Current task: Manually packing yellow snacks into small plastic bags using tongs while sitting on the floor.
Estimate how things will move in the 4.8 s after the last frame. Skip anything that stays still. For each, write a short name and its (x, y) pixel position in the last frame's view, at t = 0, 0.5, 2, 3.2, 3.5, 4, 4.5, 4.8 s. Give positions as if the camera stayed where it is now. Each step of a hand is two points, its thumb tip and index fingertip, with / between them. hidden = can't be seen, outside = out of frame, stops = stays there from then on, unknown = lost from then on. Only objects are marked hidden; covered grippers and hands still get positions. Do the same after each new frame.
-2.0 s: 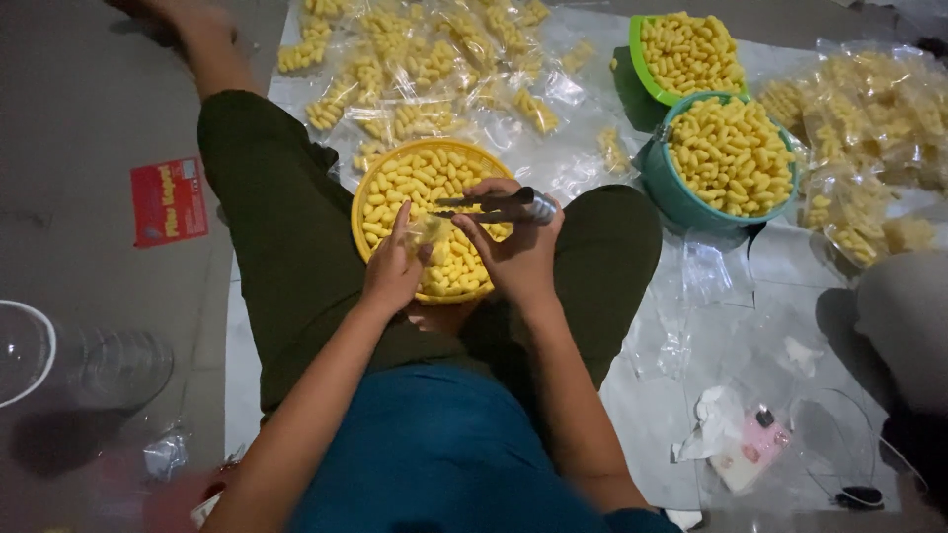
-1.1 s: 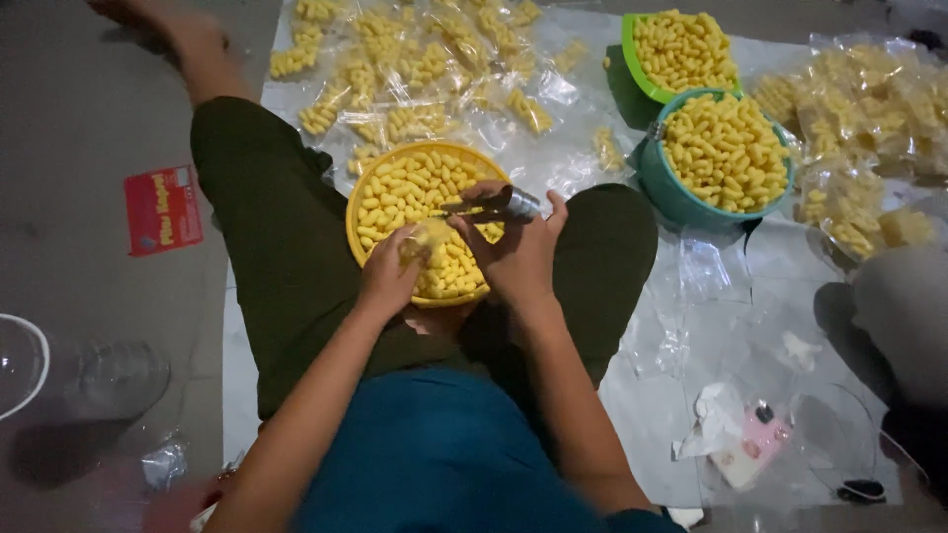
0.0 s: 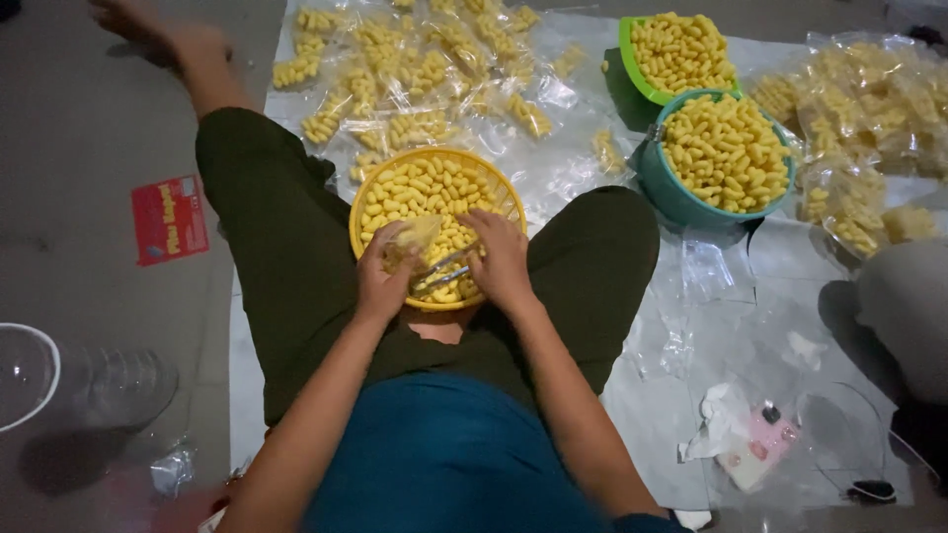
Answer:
small clear plastic snack bag: (410, 241) (416, 259) (422, 295) (681, 161) (545, 150) (537, 105) stops
left hand: (417, 248)/(403, 221) (424, 255)/(410, 231) (417, 262)/(413, 264) (365, 256)/(386, 234) (367, 254)/(384, 238) (376, 250)/(398, 243) (376, 244)/(392, 237) (422, 271)/(427, 252)
right hand: (476, 256)/(458, 218) (435, 241)/(434, 232) (427, 251)/(426, 248) (735, 179)/(727, 193) (600, 170)/(601, 174) (633, 336)/(682, 318) (696, 315)/(690, 306) (522, 230)/(517, 224)

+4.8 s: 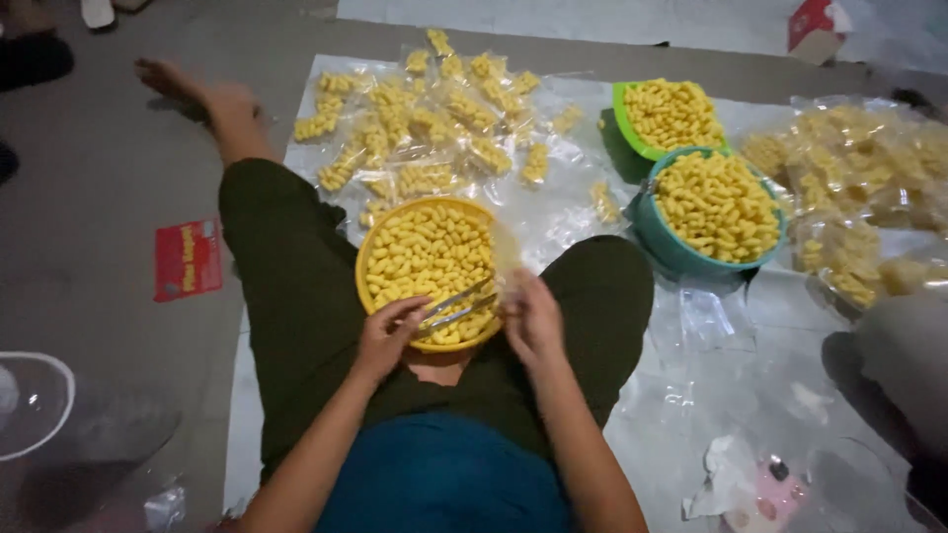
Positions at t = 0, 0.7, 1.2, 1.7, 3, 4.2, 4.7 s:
small clear plastic snack bag: (507, 259) (377, 299) (354, 299) (365, 296) (406, 294) (416, 297) (414, 301)
left hand: (422, 313)/(427, 295) (431, 361)/(421, 289) (418, 323)/(402, 290) (420, 338)/(409, 282) (358, 295)/(354, 273) (366, 285)/(366, 289) (372, 288)/(376, 287)
right hand: (519, 276)/(514, 269) (446, 297)/(446, 295) (430, 324)/(419, 306) (421, 342)/(412, 302) (426, 356)/(426, 290) (431, 356)/(421, 325) (432, 364)/(421, 332)

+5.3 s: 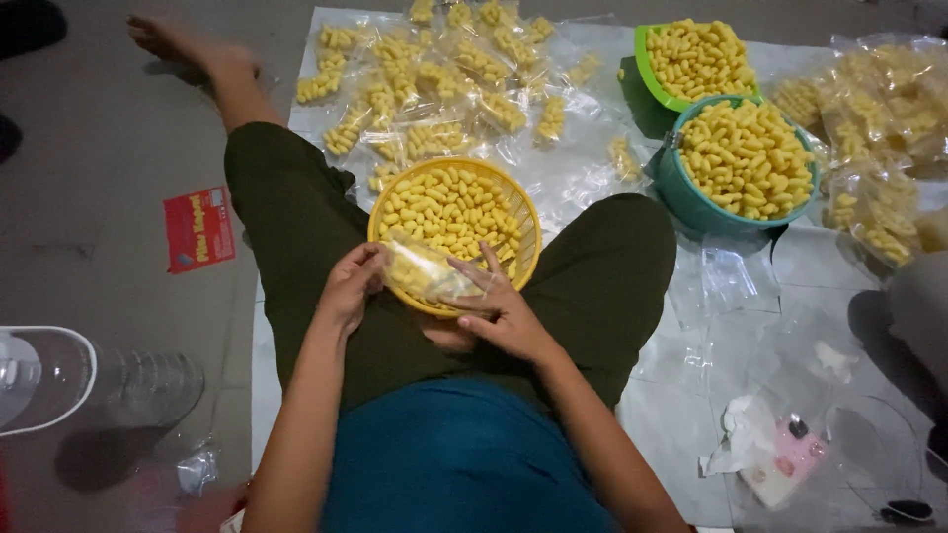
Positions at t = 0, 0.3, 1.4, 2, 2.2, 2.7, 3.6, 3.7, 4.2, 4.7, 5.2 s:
metal tongs: (484, 261) (484, 261) (484, 261) (474, 241) (507, 226) (510, 222) (514, 230) (515, 228) (517, 222) (526, 213) (517, 220)
small clear plastic snack bag: (430, 272) (429, 281) (441, 275) (399, 245) (395, 243) (413, 239) (422, 239) stops
left hand: (383, 254)/(386, 252) (398, 268)/(398, 270) (441, 287)/(443, 247) (421, 258)/(382, 228) (418, 257)/(377, 224) (431, 265)/(398, 223) stops
right hand: (456, 324)/(443, 301) (465, 306)/(447, 305) (442, 311)/(440, 293) (474, 254)/(480, 225) (514, 217)/(537, 209) (527, 213)/(549, 208) (508, 227)/(534, 215) (509, 224)/(533, 214) (514, 218)/(541, 213) (533, 217)/(564, 208) (518, 222)/(548, 211)

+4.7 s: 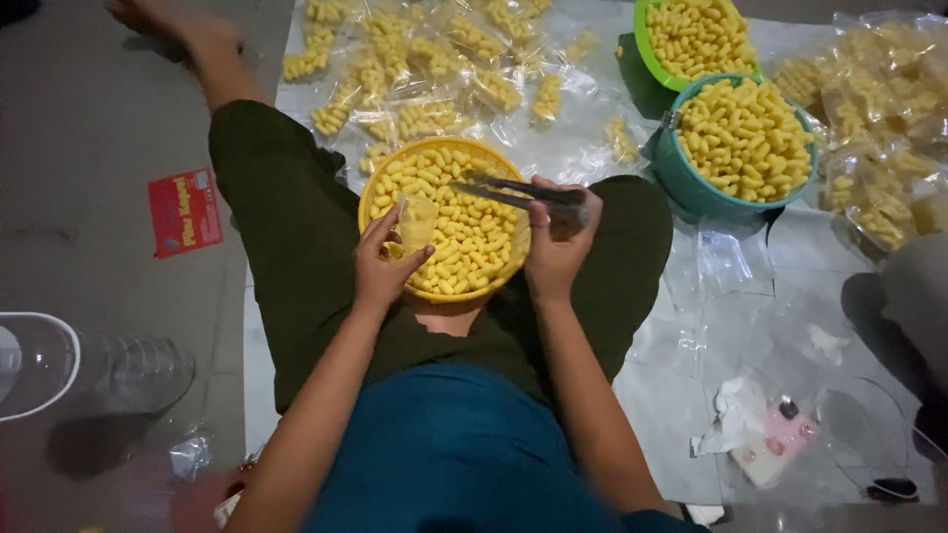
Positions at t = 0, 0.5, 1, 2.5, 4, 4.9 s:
metal tongs: (521, 195) (514, 202) (524, 197) (494, 244) (514, 222) (513, 205)
right hand: (529, 200)/(561, 190) (513, 206)/(544, 194) (526, 199)/(552, 188) (493, 249)/(492, 223) (506, 228)/(520, 207) (541, 210)/(552, 193)

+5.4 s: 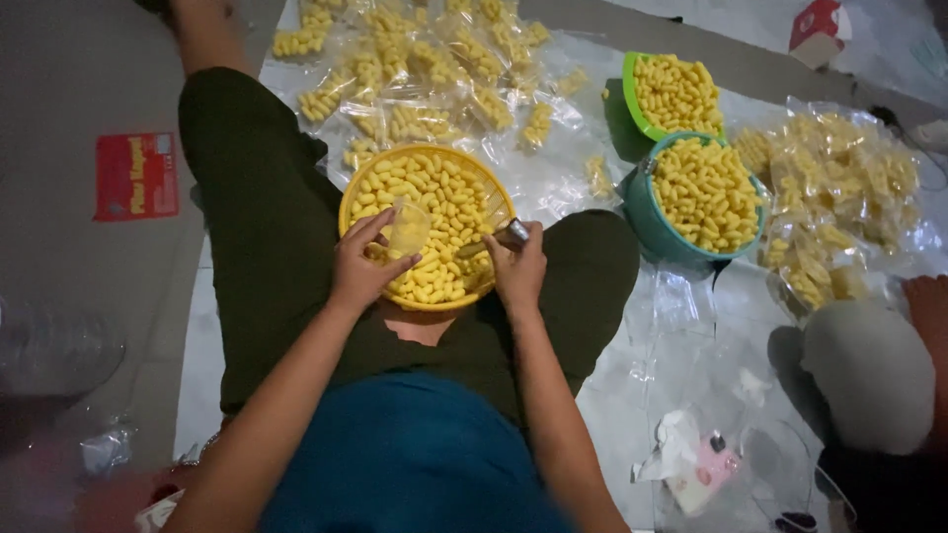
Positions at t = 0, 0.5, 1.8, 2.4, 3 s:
right hand: (482, 237)/(514, 227) (472, 243)/(510, 235) (494, 229)/(525, 228) (511, 253)/(549, 242) (518, 243)/(544, 242)

